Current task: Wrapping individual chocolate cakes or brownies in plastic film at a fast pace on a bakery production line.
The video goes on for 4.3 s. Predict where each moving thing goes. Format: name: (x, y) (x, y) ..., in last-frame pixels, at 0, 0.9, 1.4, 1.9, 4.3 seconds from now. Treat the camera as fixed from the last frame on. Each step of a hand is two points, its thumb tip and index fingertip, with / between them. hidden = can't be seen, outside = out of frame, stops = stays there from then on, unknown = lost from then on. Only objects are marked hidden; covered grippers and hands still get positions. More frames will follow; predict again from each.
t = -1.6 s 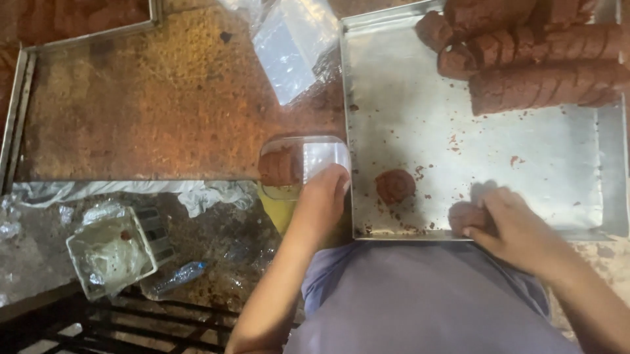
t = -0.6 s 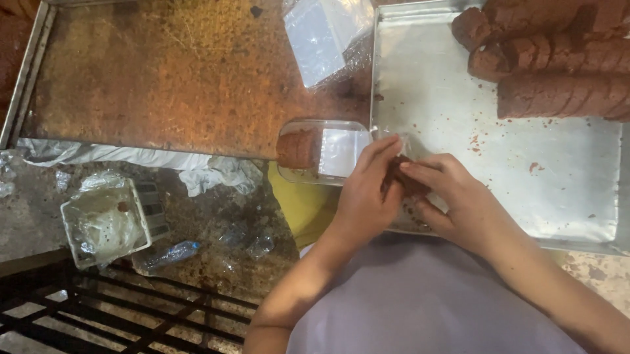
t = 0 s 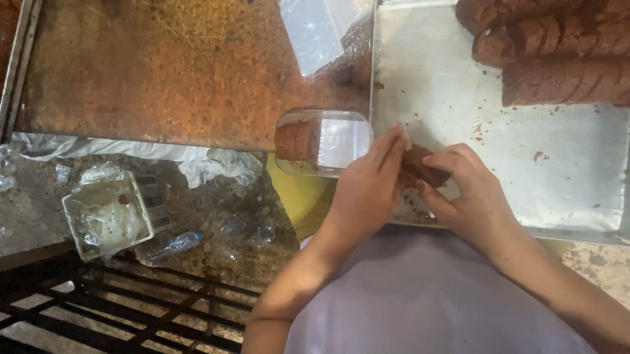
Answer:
chocolate cake slice: (423, 165) (404, 167) (447, 164) (435, 175) hidden
clear plastic wrapper: (406, 148) (416, 156) (426, 160) hidden hidden
left hand: (396, 171)/(402, 135) (406, 171)/(424, 136) (419, 183)/(435, 141) (422, 171)/(429, 134) (367, 156)/(362, 154)
right hand: (420, 185)/(423, 162) (433, 191)/(413, 164) (451, 162)/(452, 158) (431, 183)/(425, 164) (399, 185)/(421, 142)

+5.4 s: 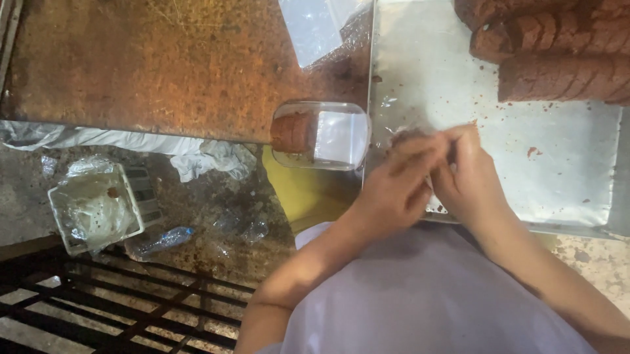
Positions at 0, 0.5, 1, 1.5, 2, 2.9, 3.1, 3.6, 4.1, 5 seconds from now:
chocolate cake slice: (407, 141) (407, 141) (417, 141) (485, 129) (438, 164) hidden hidden hidden hidden hidden
row of sliced chocolate roll cake: (562, 79) (562, 79) (562, 79) (562, 79) (562, 79) (562, 79) (526, 86) (446, 96) stops
chocolate cake slice: hidden hidden hidden hidden hidden hidden hidden (501, 102) (496, 100) (416, 174)
clear plastic wrapper: hidden (350, 130) (372, 145) (390, 155) (427, 137) hidden hidden hidden hidden hidden
left hand: (429, 183)/(445, 155) (367, 147)/(360, 156) (374, 147)/(369, 143) (374, 156)/(385, 154) (415, 172)/(429, 131) (352, 140)/(359, 123) (361, 133)/(359, 118) (354, 131)/(352, 121) (349, 121)/(356, 117) (359, 140)/(372, 120)
right hand: (434, 157)/(440, 143) (501, 124)/(504, 96) (415, 160)/(451, 136) (493, 141)/(496, 114) (440, 193)/(427, 168) outside (550, 84)/(581, 66) (520, 121)/(525, 91) (502, 119)/(516, 95) (416, 183)/(427, 166)

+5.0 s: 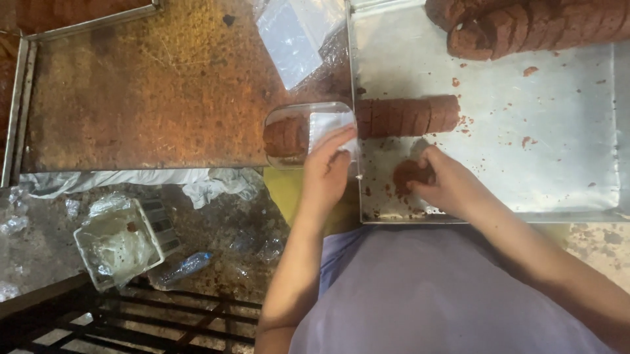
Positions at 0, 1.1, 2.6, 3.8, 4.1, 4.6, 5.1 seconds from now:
chocolate cake slice: (411, 177) (424, 164) hidden hidden hidden hidden hidden
chocolate cake slice: hidden hidden (436, 107) (476, 99) (391, 164) (441, 152) hidden
clear plastic wrapper: (335, 133) (402, 143) hidden hidden hidden hidden hidden
clear plastic wrapper: hidden hidden hidden (333, 140) (386, 146) (440, 152) hidden
left hand: (348, 153)/(356, 133) (414, 167)/(445, 154) (371, 169)/(384, 138) (345, 155)/(342, 149) (368, 180)/(390, 135) (402, 181)/(411, 167) (346, 161)/(346, 155)
right hand: (413, 186)/(421, 168) (426, 157)/(427, 158) (409, 174)/(428, 142) (474, 122)/(495, 85) (394, 180)/(408, 173) (449, 153)/(430, 134) (414, 131)/(438, 97)

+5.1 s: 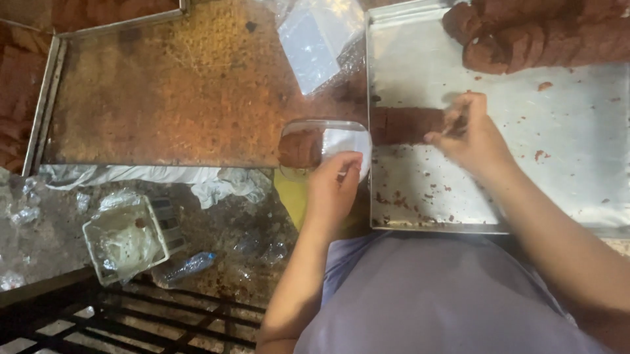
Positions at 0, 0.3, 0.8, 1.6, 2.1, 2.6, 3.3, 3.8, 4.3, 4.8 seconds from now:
chocolate cake slice: (454, 123) (480, 105) (381, 165) hidden hidden hidden hidden hidden hidden hidden
chocolate cake slice: hidden hidden hidden (434, 118) (418, 115) (388, 149) hidden hidden hidden hidden
chocolate cake slice: hidden hidden hidden hidden hidden hidden (413, 119) (435, 133) (401, 174) hidden
clear plastic wrapper: (348, 149) (349, 147) (371, 137) hidden hidden hidden hidden hidden hidden hidden
clear plastic wrapper: hidden hidden hidden hidden hidden hidden (342, 148) (348, 152) (394, 145) hidden
left hand: (360, 165)/(360, 159) (367, 167)/(370, 164) (377, 171)/(382, 136) (352, 169)/(358, 162) (356, 156)/(357, 149) (380, 167)/(377, 149) (357, 172)/(360, 161) (360, 168)/(358, 170) (393, 172)/(392, 143) (366, 167)/(362, 158)
right hand: (429, 138)/(453, 107) (486, 117)/(495, 87) (385, 193)/(383, 171) (416, 135)/(431, 113) (429, 134)/(446, 104) (404, 168)/(413, 133) (473, 95)/(490, 36) (442, 151)/(423, 128) (403, 186)/(406, 181) (584, 57)/(575, 47)

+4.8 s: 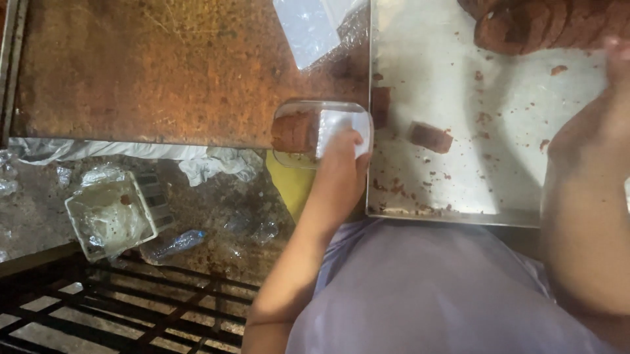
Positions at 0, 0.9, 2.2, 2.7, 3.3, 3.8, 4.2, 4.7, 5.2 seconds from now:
row of sliced chocolate roll cake: (551, 26) (551, 26) (551, 26) (551, 26) (551, 26) (583, 25) (581, 20) stops
chocolate cake slice: (431, 138) (389, 144) hidden hidden hidden hidden hidden hidden hidden
chocolate cake slice: (380, 106) hidden (385, 157) (414, 159) hidden hidden hidden hidden hidden
chocolate cake slice: hidden hidden (497, 32) (497, 32) (497, 32) (482, 43) (469, 62) (474, 70) (415, 116)
clear plastic wrapper: (345, 131) (370, 123) hidden hidden hidden hidden hidden hidden hidden
clear plastic wrapper: hidden hidden (394, 138) (414, 139) hidden hidden hidden hidden hidden
clear plastic wrapper: hidden hidden hidden hidden (341, 136) (339, 131) (338, 117) stops
left hand: (365, 153)/(361, 143) (373, 152)/(381, 120) (382, 175)/(395, 131) (397, 170)/(416, 146) (364, 172)/(372, 156) (359, 155)/(367, 143) (355, 140)/(365, 132) (362, 137)/(353, 147) (360, 148)/(370, 122)
right hand: (617, 40)/(606, 27) (396, 166)/(390, 147) (402, 181)/(404, 170) (401, 187)/(416, 176) outside/(611, 10) (473, 65)/(506, 38) (453, 79)/(473, 46) (455, 96)/(481, 52) (432, 132)/(417, 104)

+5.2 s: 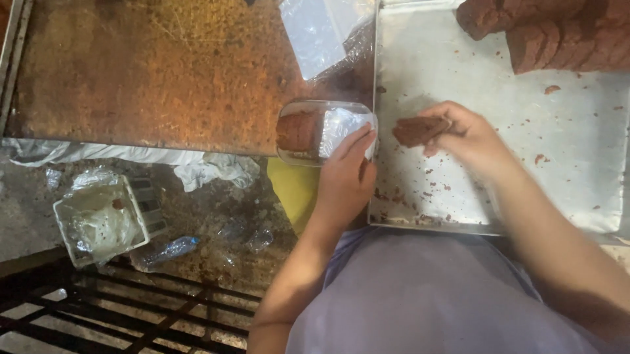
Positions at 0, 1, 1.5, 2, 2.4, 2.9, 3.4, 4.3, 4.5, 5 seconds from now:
row of sliced chocolate roll cake: (571, 46) (577, 45) (586, 50) (430, 116) stops
chocolate cake slice: hidden hidden hidden (501, 103) (423, 163) (467, 152) hidden hidden hidden hidden
chocolate cake slice: hidden hidden hidden (481, 137) (472, 145) (463, 152) (455, 160) (439, 159) (500, 34) hidden
chocolate cake slice: hidden hidden hidden hidden hidden hidden hidden hidden (434, 181) (419, 168)
clear plastic wrapper: hidden (354, 134) (351, 135) (358, 150) (423, 144) (465, 156) hidden hidden hidden hidden
clear plastic wrapper: hidden hidden hidden hidden hidden hidden (351, 132) (434, 158) (502, 35) hidden
left hand: (366, 159)/(376, 134) (373, 152)/(369, 167) (357, 157)/(363, 148) (361, 146)/(377, 149) (410, 170)/(431, 135) (435, 211)/(448, 194) (357, 151)/(364, 140) (429, 194)/(459, 175) (368, 155)/(387, 147) (367, 156)/(369, 147)
right hand: (435, 146)/(420, 119) outside outside (499, 110)/(509, 91) (419, 188)/(418, 166) (499, 164)/(472, 121) (451, 175)/(462, 147) (433, 156)/(429, 133) (532, 124)/(602, 70) (414, 183)/(411, 153)

